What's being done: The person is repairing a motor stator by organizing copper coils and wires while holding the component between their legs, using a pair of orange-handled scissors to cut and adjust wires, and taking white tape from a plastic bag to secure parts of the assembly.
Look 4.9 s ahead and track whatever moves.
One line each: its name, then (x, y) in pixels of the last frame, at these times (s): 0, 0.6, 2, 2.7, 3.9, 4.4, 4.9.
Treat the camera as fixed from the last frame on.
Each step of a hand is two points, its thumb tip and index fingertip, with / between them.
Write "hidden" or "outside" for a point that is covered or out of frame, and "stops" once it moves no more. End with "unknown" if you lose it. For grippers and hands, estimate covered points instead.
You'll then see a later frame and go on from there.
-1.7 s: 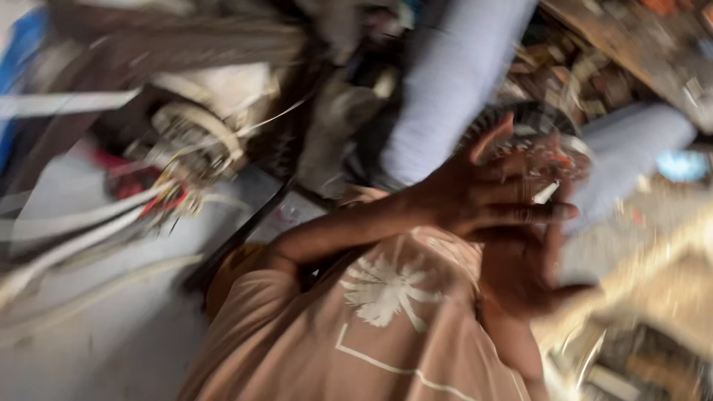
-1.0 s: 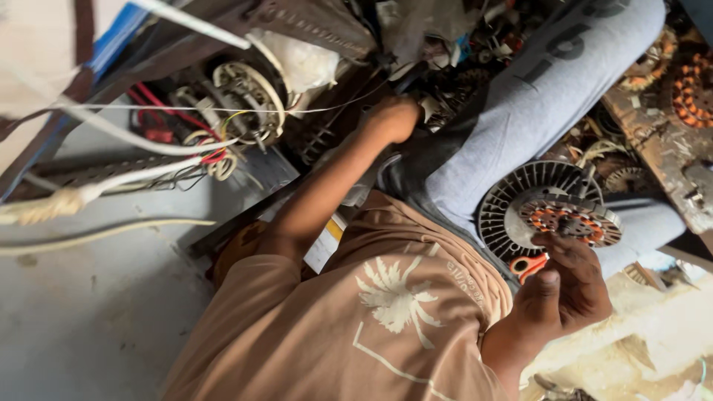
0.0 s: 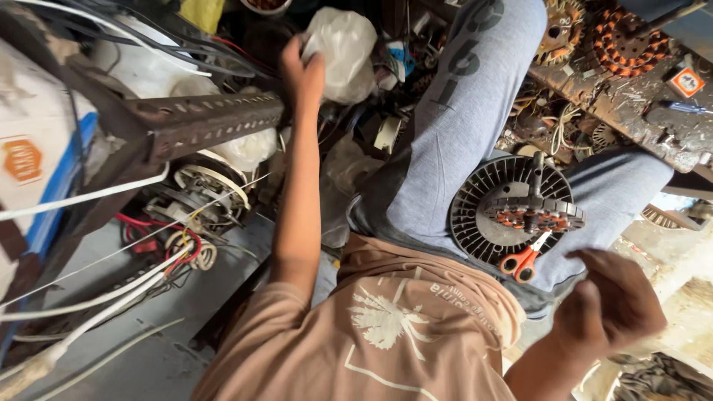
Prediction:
translucent white plastic bag: (341, 53) (322, 158) (325, 194) (314, 181) (322, 303) (359, 276) (412, 243)
left hand: (317, 52)/(314, 32) (310, 141)/(310, 132) (403, 205)/(409, 200) (279, 202)/(276, 189) (237, 272)/(230, 303) (374, 355)/(372, 359) (405, 315)/(407, 239)
right hand: (587, 278)/(600, 257) (322, 170)/(315, 151) (371, 157)/(363, 150) (374, 131)/(372, 129) (419, 349)/(407, 337) (347, 198)/(329, 185) (333, 183)/(319, 168)

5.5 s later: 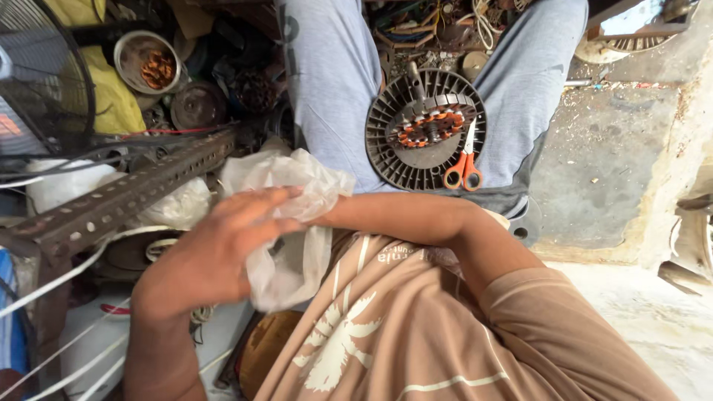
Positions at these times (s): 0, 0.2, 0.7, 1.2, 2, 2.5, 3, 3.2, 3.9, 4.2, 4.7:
translucent white plastic bag: (287, 212) (279, 200) (252, 200) (243, 193) (240, 194) (242, 209) stops
motor stator with copper coils and shaft: (431, 121) (431, 121) (431, 121) (431, 121) (431, 121) (431, 121) (431, 121) (431, 121) (431, 121) (431, 121) (417, 127)
bunch of small white insulation pieces: hidden hidden hidden hidden (398, 158) (413, 162) stops
small white insulation piece: hidden hidden hidden hidden hidden hidden (421, 197) (420, 193) (407, 189) (391, 185) (417, 133)
left hand: (283, 281)/(295, 224) (266, 245)/(257, 227) (225, 217)/(222, 191) (269, 189)/(267, 186) (267, 208)/(256, 189) (269, 201)/(260, 204) (414, 200)/(421, 207) (412, 193)/(411, 198) (401, 194)/(398, 195) (391, 186)/(389, 190) (395, 116)/(407, 101)
right hand: (262, 209)/(244, 200) (262, 215)/(244, 205) (286, 227)/(266, 210) (411, 167)/(407, 158) (424, 158)/(414, 150) (441, 156)/(435, 148) (428, 202)/(436, 195) (423, 203)/(428, 192) (412, 195)/(411, 200) (398, 192)/(398, 183) (419, 135)/(432, 133)

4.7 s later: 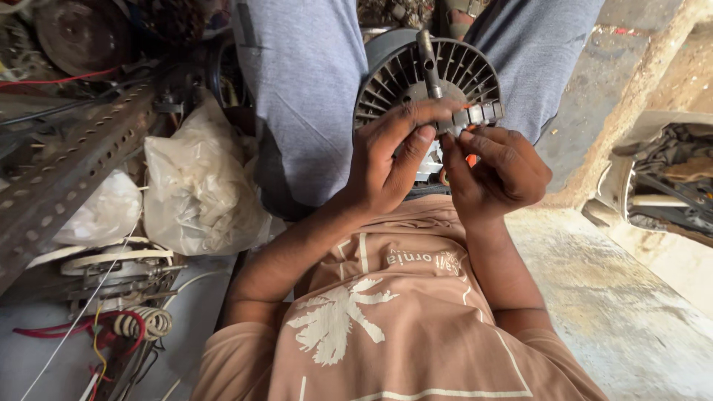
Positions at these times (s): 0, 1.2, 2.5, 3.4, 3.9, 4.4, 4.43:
motor stator with copper coils and shaft: (446, 120) (424, 120) (443, 130) stops
small white insulation piece: (448, 131) (431, 121) hidden hidden hidden hidden hidden
small white insulation piece: hidden hidden (440, 196) (427, 193) (417, 199) stops
left hand: (431, 125)/(449, 104) (440, 155)/(398, 97) (430, 200)/(434, 201) (422, 195)/(422, 192) (416, 204)/(413, 207) (416, 198)/(413, 201) (418, 195)/(417, 196)
right hand: (449, 134)/(469, 135) (438, 130)/(463, 115) (451, 211)/(451, 205) (430, 201)/(436, 192) (428, 204)/(426, 206) (428, 205)/(434, 197) (429, 199)/(438, 194)

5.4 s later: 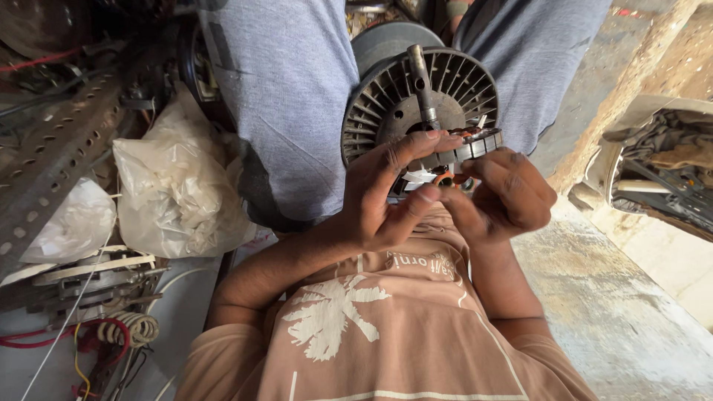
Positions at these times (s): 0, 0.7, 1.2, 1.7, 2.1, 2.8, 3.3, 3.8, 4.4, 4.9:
motor stator with copper coils and shaft: (443, 150) (425, 154) (436, 151) (450, 147) (450, 147) (450, 147) (450, 147) (451, 138) (441, 140) (430, 130)
small white insulation piece: (458, 173) (440, 154) hidden hidden hidden hidden hidden hidden hidden hidden
small white insulation piece: hidden hidden hidden hidden (439, 216) (433, 215) (438, 223) (448, 161) (450, 167) (442, 136)
left hand: (438, 187)/(434, 132) (445, 187)/(397, 129) (427, 181)/(394, 154) (396, 216)/(379, 197) (431, 214)/(436, 207) (429, 223)/(423, 221) (433, 224)/(423, 231) (431, 155)/(443, 119) (441, 168)/(429, 122) (447, 178)/(411, 135)
right hand: (444, 175)/(471, 166) (452, 171)/(475, 154) (493, 162)/(507, 148) (444, 173)/(449, 168) (451, 234)/(453, 230) (440, 214)/(439, 220) (440, 231)/(453, 223) (462, 157)/(475, 161) (454, 170)/(468, 163) (464, 167)/(493, 157)

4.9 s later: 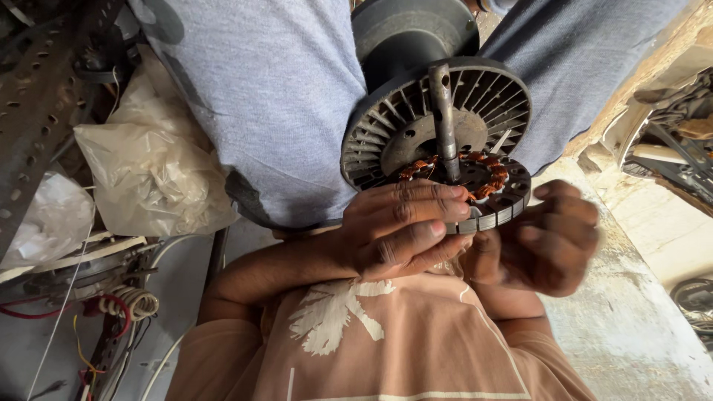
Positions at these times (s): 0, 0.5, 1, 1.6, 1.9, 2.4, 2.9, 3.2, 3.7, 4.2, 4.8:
motor stator with copper coils and shaft: (459, 192) (459, 195) (463, 197) (471, 192) (471, 192) (471, 192) (471, 192) (471, 202) (471, 191) (462, 189) (455, 185)
small white insulation piece: hidden hidden hidden (439, 246) (442, 249) (431, 252) (435, 276) (480, 229) (475, 211) (474, 208) (472, 204)
left hand: (471, 245)/(440, 223) (472, 246)/(435, 227) (440, 249)/(411, 229) (419, 231)/(424, 228) (431, 256)/(432, 248) (429, 252)/(418, 255) (432, 267)/(421, 277) (470, 278)/(487, 251) (472, 251)/(494, 212) (475, 237)/(469, 201) (468, 237)/(453, 206)
right hand: (490, 226)/(528, 229) (486, 229)/(515, 209) (468, 198)/(483, 191) (439, 267)/(450, 276) (441, 254)/(451, 247) (445, 251)/(440, 257) (439, 287)/(452, 284) (474, 233)/(502, 238) (486, 216)/(497, 219) (488, 215)/(497, 214) (480, 216)/(513, 195)

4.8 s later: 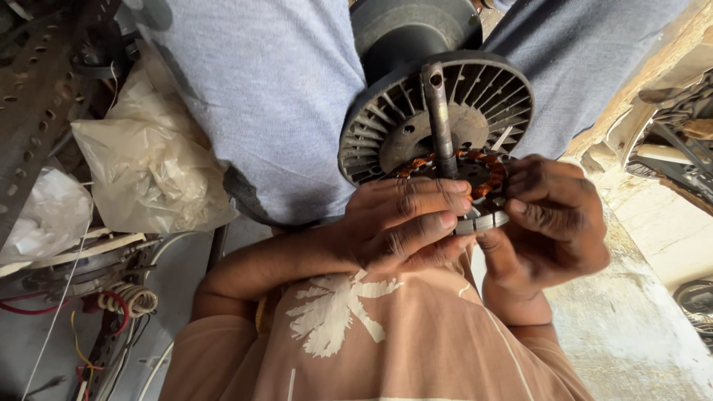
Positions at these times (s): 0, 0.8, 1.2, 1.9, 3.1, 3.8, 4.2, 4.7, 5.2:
motor stator with copper coils and shaft: (455, 192) (477, 206) (477, 206) (477, 206) (482, 203) (471, 194) (463, 190) (471, 197) (481, 198)
small white insulation piece: hidden hidden (445, 254) (443, 251) (473, 207) (480, 209) (470, 209) hidden hidden
left hand: (469, 244)/(452, 215) (402, 250)/(401, 240) (439, 259)/(439, 248) (431, 263)/(425, 261) (473, 238)/(490, 206) (475, 235)/(453, 207) (460, 235)/(432, 207) (397, 257)/(372, 250) (432, 233)/(439, 222)
right hand: (481, 224)/(515, 202) (449, 217)/(459, 221) (451, 259)/(462, 247) (443, 250)/(447, 258) (472, 214)/(497, 211) (495, 219)/(526, 195) (493, 220)/(527, 198) (438, 203)/(452, 194) (448, 264)/(454, 265)

